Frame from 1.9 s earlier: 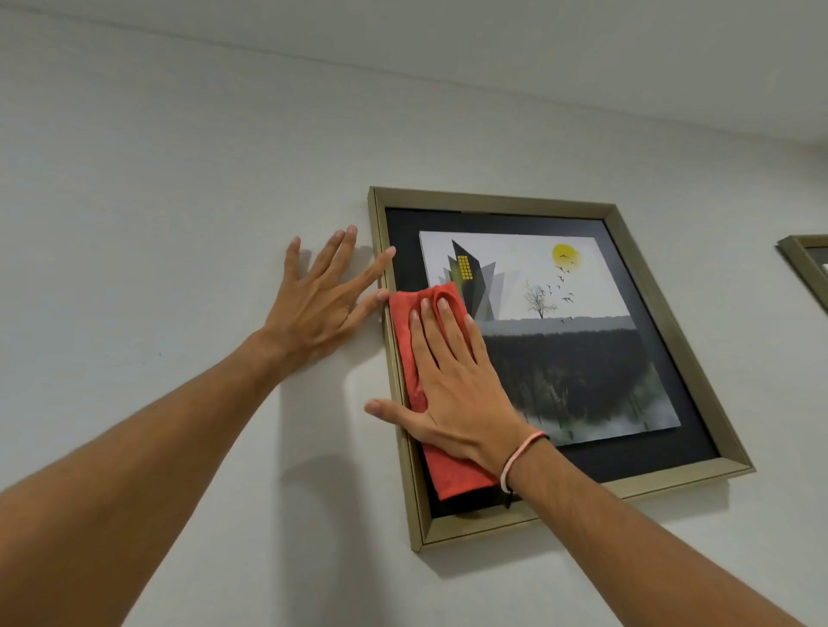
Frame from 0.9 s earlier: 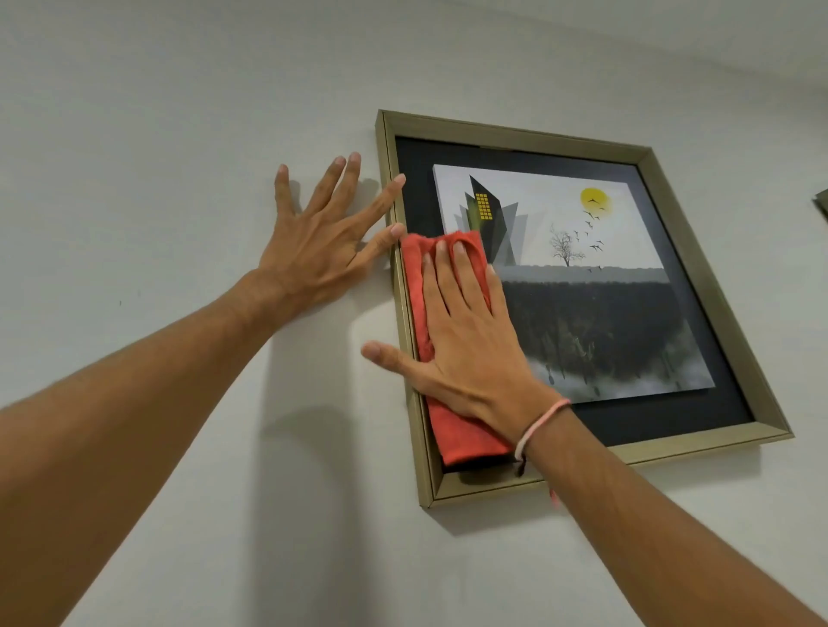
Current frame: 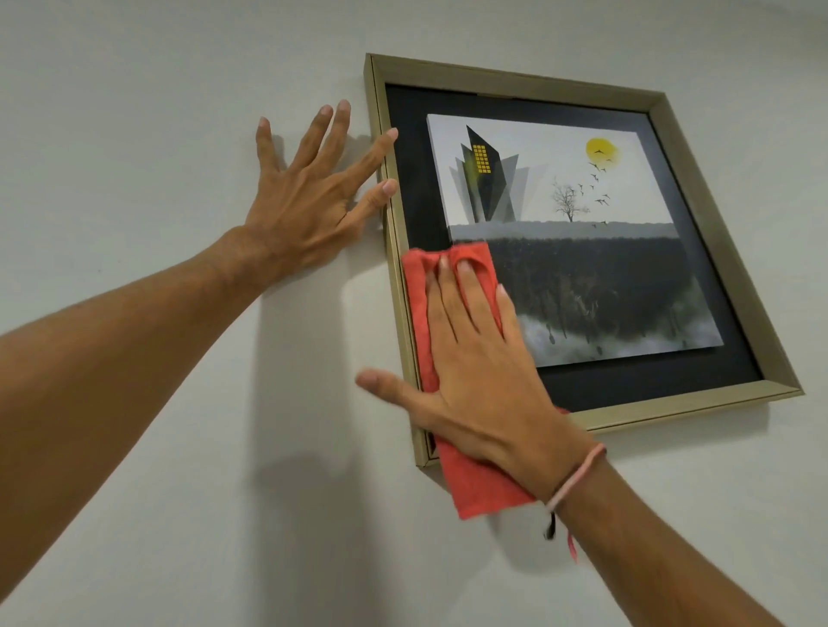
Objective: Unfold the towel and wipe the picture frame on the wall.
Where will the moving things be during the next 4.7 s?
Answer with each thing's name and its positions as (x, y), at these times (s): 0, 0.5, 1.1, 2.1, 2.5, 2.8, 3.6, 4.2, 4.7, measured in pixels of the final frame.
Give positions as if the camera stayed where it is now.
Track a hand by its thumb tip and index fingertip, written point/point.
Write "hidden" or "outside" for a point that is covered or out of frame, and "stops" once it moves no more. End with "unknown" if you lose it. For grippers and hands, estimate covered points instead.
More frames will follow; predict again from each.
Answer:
red towel: (467, 378) (461, 376) (462, 342) (501, 520) (544, 517) (663, 490) (515, 523) (551, 541) (479, 541)
left hand: (386, 185)/(385, 121) (385, 184)/(382, 120) (384, 180)/(383, 117) (387, 185)/(384, 120) (387, 186)/(384, 120) (387, 184)/(384, 120) (385, 188)/(379, 123) (387, 186)/(383, 120) (381, 217)/(351, 153)
right hand: (367, 372)/(438, 258) (362, 402)/(436, 270) (357, 329)/(429, 222) (417, 596)/(462, 396) (483, 551)/(503, 394) (597, 463)/(598, 364) (410, 545)/(465, 456) (477, 414)/(473, 382) (467, 394)/(477, 387)

